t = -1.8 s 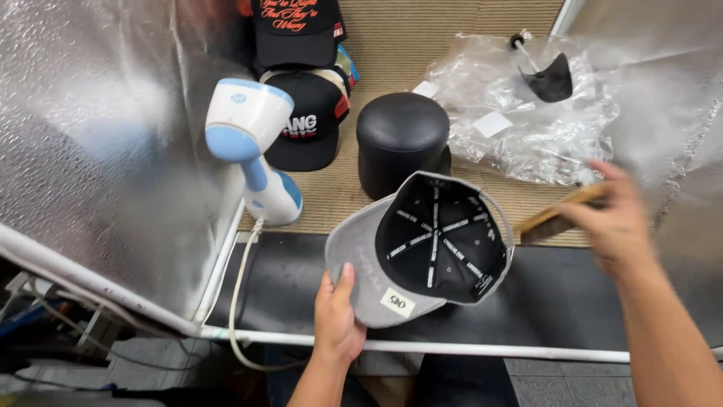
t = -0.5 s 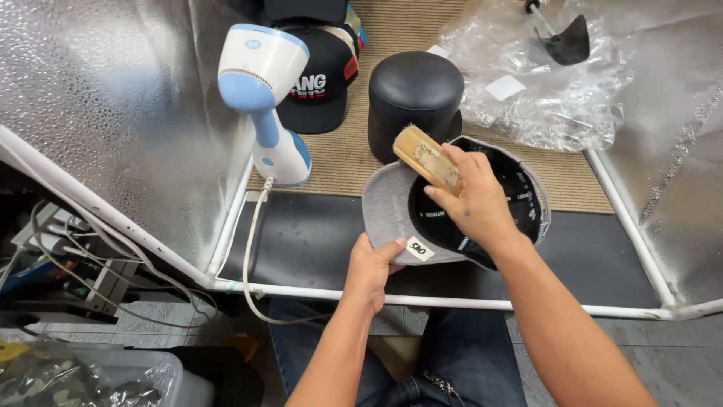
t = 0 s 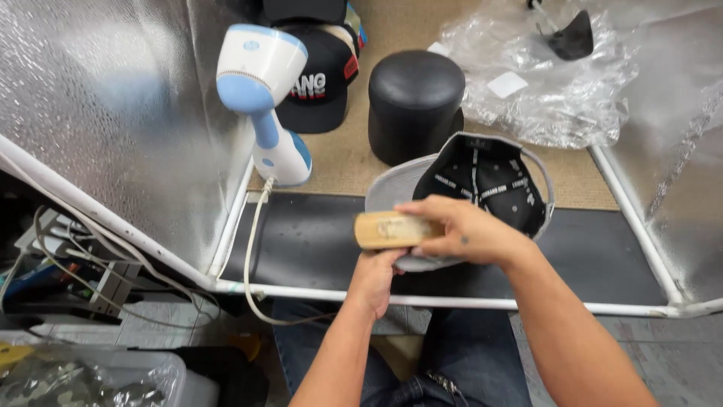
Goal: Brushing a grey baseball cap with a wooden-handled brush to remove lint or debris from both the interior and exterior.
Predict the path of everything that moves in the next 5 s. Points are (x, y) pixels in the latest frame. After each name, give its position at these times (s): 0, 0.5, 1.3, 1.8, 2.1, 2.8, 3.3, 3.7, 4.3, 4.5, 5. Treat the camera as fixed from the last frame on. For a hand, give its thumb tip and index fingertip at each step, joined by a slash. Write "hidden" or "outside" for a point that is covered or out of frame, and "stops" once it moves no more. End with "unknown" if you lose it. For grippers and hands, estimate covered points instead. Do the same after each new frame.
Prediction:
grey baseball cap: (463, 190) (444, 211) (447, 213) (470, 191) (473, 189) (470, 188) (450, 212) (452, 205) (470, 192) (453, 216) (473, 187)
wooden-handled brush: (400, 228) (427, 161) (433, 151) (407, 224) (414, 205) (406, 226) (427, 159) (445, 152) (421, 202) (440, 162) (426, 199)
left hand: (410, 243)/(405, 238) (413, 240)/(410, 252) (413, 245)/(409, 251) (416, 245)/(410, 247) (417, 246)/(412, 247) (419, 244)/(411, 246) (418, 245)/(415, 245) (415, 245)/(412, 242) stops
right hand: (414, 254)/(396, 208) (430, 193)/(441, 149) (431, 187)/(450, 140) (422, 248)/(409, 203) (429, 231)/(429, 188) (420, 250)/(406, 206) (432, 191)/(442, 146) (446, 186)/(462, 141) (429, 231)/(426, 185) (440, 197)/(458, 154) (437, 228)/(431, 185)

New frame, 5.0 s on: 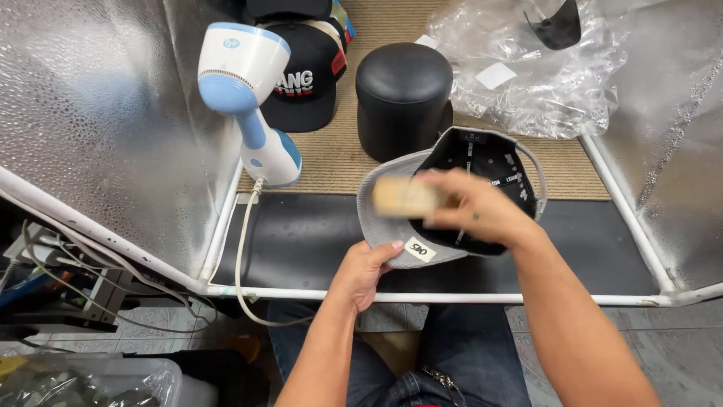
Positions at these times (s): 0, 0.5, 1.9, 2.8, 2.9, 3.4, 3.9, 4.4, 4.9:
grey baseball cap: (461, 183) (445, 205) (446, 213) (466, 188) (446, 202) (463, 186) (443, 204) (464, 185) (460, 212)
wooden-handled brush: (413, 197) (439, 138) (425, 145) (405, 191) (451, 139) (398, 232) (441, 138) (396, 209) (424, 200)
left hand: (405, 245)/(401, 236) (409, 246)/(404, 238) (409, 248)/(407, 243) (411, 246)/(407, 243) (413, 248)/(408, 243) (414, 249)/(405, 236) (407, 244)/(405, 235) (403, 243)/(403, 238) (394, 226)/(386, 213)
right hand: (425, 226)/(419, 182) (432, 170)/(458, 125) (424, 183)/(447, 138) (414, 220)/(416, 177) (443, 169)/(470, 128) (415, 257)/(401, 210) (437, 169)/(457, 126) (403, 237)/(400, 198) (432, 235)/(431, 187)

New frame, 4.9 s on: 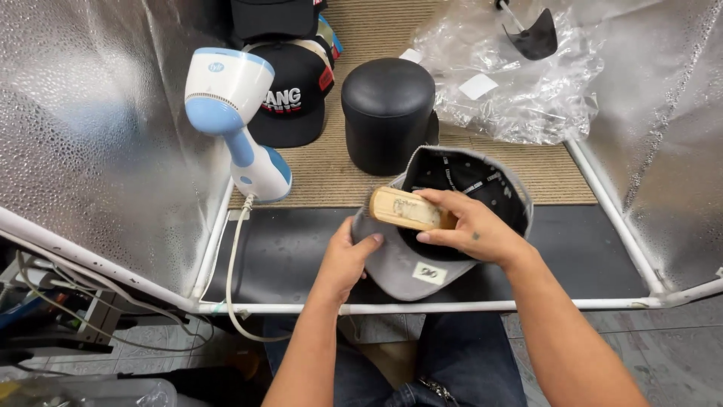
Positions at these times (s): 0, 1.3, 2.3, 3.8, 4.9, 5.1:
grey baseball cap: (447, 220) (384, 191) (394, 196) (387, 189) (387, 192) (390, 194)
wooden-handled brush: (411, 210) (455, 213) (479, 209) (420, 236) (412, 248) (467, 203)
left hand: (383, 236)/(375, 224) (383, 241)/(390, 253) (387, 257)/(380, 230) (394, 271)/(385, 233) stops
right hand: (419, 244)/(418, 196) (449, 243)/(461, 212) (473, 235)/(485, 207) (424, 266)/(440, 259) (418, 275)/(434, 266) (456, 234)/(480, 238)

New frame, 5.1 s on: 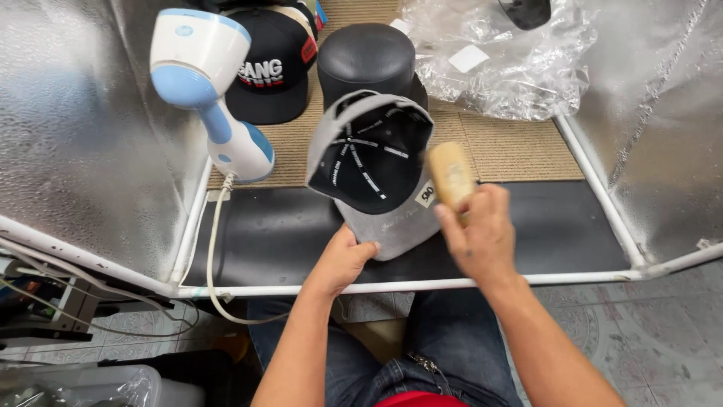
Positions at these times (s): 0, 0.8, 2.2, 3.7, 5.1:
grey baseball cap: (375, 172) (377, 178) (381, 168) (382, 173) (400, 170)
wooden-handled brush: (453, 180) (399, 160) (388, 185) (405, 193) (377, 201)
left hand: (379, 247)/(372, 210) (375, 239)/(374, 218) (374, 233)/(367, 213) (378, 232)/(361, 210) (370, 221)/(368, 211)
right hand: (442, 212)/(466, 216) (396, 182)/(408, 165) (393, 207)/(390, 190) (410, 216)/(406, 195) (388, 234)/(376, 203)

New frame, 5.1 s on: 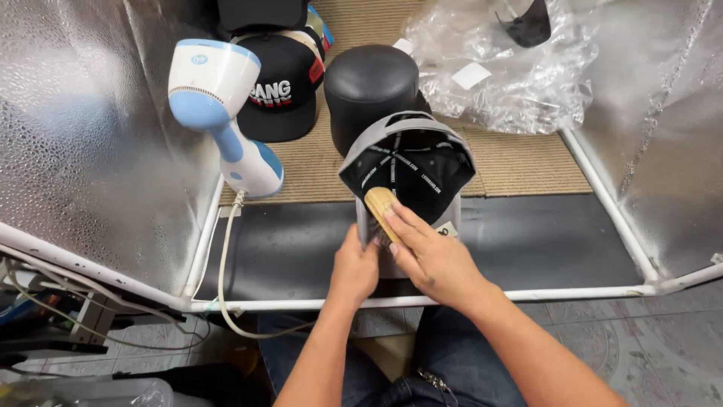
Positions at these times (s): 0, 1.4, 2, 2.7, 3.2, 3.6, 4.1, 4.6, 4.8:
grey baseball cap: (407, 187) (406, 203) (384, 211) (377, 210) (367, 209) (369, 213) stops
wooden-handled brush: (384, 217) (440, 209) (431, 192) (440, 211) (394, 214) (399, 207) (408, 202) (421, 214) (400, 238)
left hand: (377, 237)/(376, 226) (360, 239)/(336, 229) (334, 251)/(333, 265) (325, 257)/(322, 252) (325, 258)/(322, 256) (328, 257)/(324, 269) (330, 258)/(328, 254) (317, 257)/(314, 265) (319, 256)/(318, 255)
right hand: (395, 249)/(383, 218) (439, 231)/(437, 207) (438, 219)/(431, 196) (444, 245)/(439, 214) (404, 246)/(392, 224) (413, 240)/(412, 227) (418, 235)/(406, 207) (432, 246)/(419, 221) (417, 272)/(399, 251)

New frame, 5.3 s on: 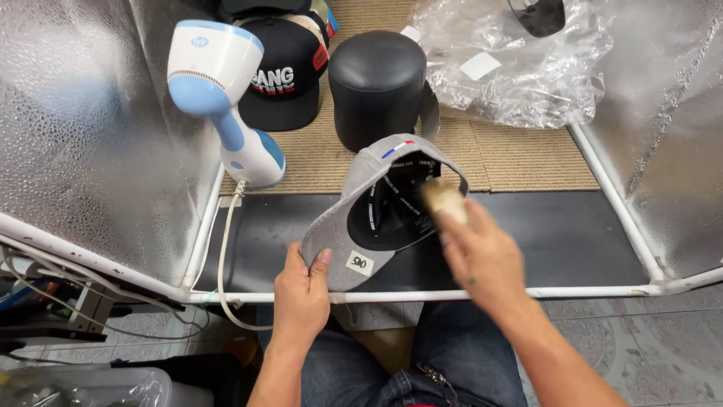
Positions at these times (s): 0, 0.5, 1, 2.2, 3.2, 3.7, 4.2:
wooden-handled brush: (445, 206) (418, 186) (384, 221) (392, 236) (438, 213) (392, 229) (433, 197)
left hand: (324, 252)/(322, 256) (321, 248)/(318, 243) (328, 248)/(317, 268) (329, 250)/(323, 260) (328, 255)/(326, 250) (333, 256)/(330, 250) (335, 262)/(332, 255)
right hand: (448, 236)/(440, 214) (423, 215)/(417, 185) (403, 251)/(386, 231) (410, 268)/(395, 251) (450, 246)/(441, 227) (411, 260)/(394, 243) (439, 229)/(431, 207)

